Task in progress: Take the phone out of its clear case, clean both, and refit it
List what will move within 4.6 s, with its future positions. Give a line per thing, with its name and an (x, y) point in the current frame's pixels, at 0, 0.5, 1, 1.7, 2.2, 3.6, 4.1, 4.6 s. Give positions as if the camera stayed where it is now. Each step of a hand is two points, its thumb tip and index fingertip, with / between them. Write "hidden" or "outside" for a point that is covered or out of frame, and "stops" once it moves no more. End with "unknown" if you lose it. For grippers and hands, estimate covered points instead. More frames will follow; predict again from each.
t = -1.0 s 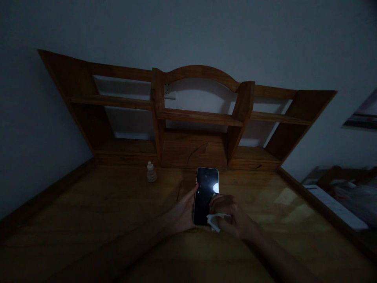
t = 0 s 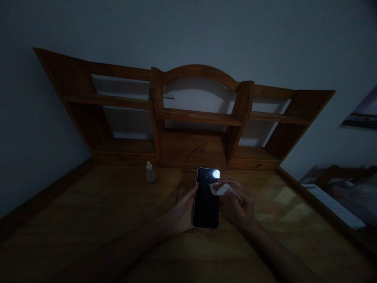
white smartphone: (207, 198) (207, 198) (206, 199) (206, 195) (205, 195) (205, 210) (203, 213) (205, 190)
white cleaning wipe: (220, 189) (220, 178) (210, 189) (209, 206) (211, 209) (202, 193) (200, 198) (202, 215)
right hand: (229, 193)/(218, 190) (225, 189)/(217, 176) (216, 199)/(206, 192) (216, 210)/(204, 210) (217, 212)/(206, 213) (210, 208)/(197, 193) (208, 212)/(194, 201) (210, 220)/(197, 222)

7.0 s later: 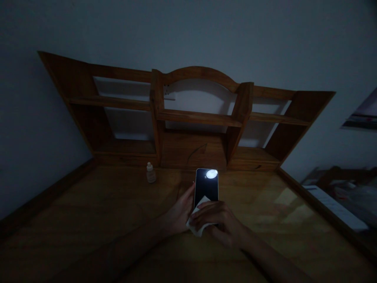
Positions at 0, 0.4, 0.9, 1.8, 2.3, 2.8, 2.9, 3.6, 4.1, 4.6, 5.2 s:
white smartphone: (206, 193) (206, 196) (206, 197) (207, 197) (207, 199) (207, 205) (207, 206) (206, 212) (206, 190) (206, 197) (205, 197)
white cleaning wipe: (199, 219) (204, 222) (208, 217) (215, 207) (216, 187) (215, 182) (213, 183) (202, 197) (200, 213) (205, 222) (211, 218)
left hand: (199, 185)/(202, 202) (197, 185)/(206, 199) (197, 185)/(208, 198) (198, 184)/(215, 196) (198, 185)/(215, 193) unknown

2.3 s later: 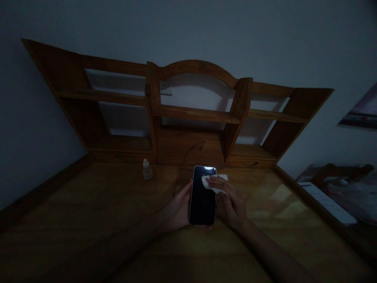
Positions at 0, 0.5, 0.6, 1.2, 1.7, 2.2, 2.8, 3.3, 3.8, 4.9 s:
white smartphone: (203, 196) (203, 201) (204, 203) (202, 209) (203, 187) (203, 193) (202, 194) (202, 195) (203, 196) (202, 186)
white cleaning wipe: (213, 184) (212, 179) (210, 180) (198, 194) (196, 210) (201, 218) (207, 215) (213, 204) (208, 185) (195, 209)
right hand: (222, 194)/(210, 186) (213, 194)/(207, 174) (211, 195)/(204, 175) (205, 208)/(192, 199) (202, 219)/(188, 220) (205, 222)/(200, 231) (209, 218)/(213, 226) (216, 203)/(214, 212) (216, 194)/(204, 186) (201, 218)/(188, 218)

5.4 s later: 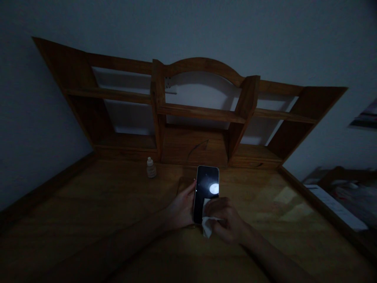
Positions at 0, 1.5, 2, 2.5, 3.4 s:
white smartphone: (206, 193) (204, 205) (206, 190) (206, 195) hidden
white cleaning wipe: (207, 220) (202, 190) (203, 213) (217, 199) (219, 174)
right hand: (209, 222)/(214, 235) (208, 206)/(196, 196) (209, 215)/(200, 225) (225, 199)/(214, 208) (220, 185)/(212, 170)

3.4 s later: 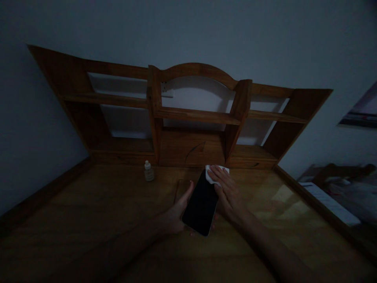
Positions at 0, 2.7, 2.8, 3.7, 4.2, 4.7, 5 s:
white smartphone: hidden (194, 193) (194, 193) (203, 201) stops
white cleaning wipe: (216, 175) (225, 190) (224, 191) (224, 187) (224, 185) stops
right hand: (217, 186)/(209, 172) (231, 181)/(229, 184) (230, 182)/(228, 185) unknown

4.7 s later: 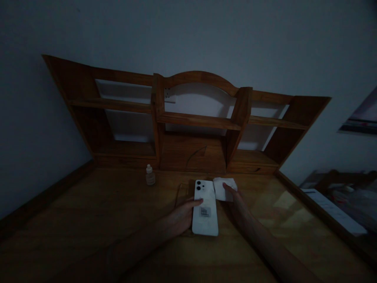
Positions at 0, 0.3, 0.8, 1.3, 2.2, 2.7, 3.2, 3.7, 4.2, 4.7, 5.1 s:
white cleaning wipe: (224, 189) (224, 189) (222, 191) (221, 191) (230, 184) (207, 188) (206, 189) (210, 190) stops
left hand: (205, 201)/(209, 199) (204, 202)/(208, 199) (205, 199)/(210, 201) (203, 196)/(210, 202) (205, 198)/(210, 201) (204, 199)/(209, 201) (203, 201)/(209, 202) (203, 197)/(210, 200) (200, 191)/(209, 195) stops
right hand: (224, 184)/(221, 182) (224, 184)/(220, 182) (222, 185)/(219, 183) (221, 185)/(218, 184) (233, 183)/(225, 182) (210, 197)/(205, 184) (211, 201)/(204, 184) (210, 204)/(202, 184) (211, 202)/(204, 184) stops

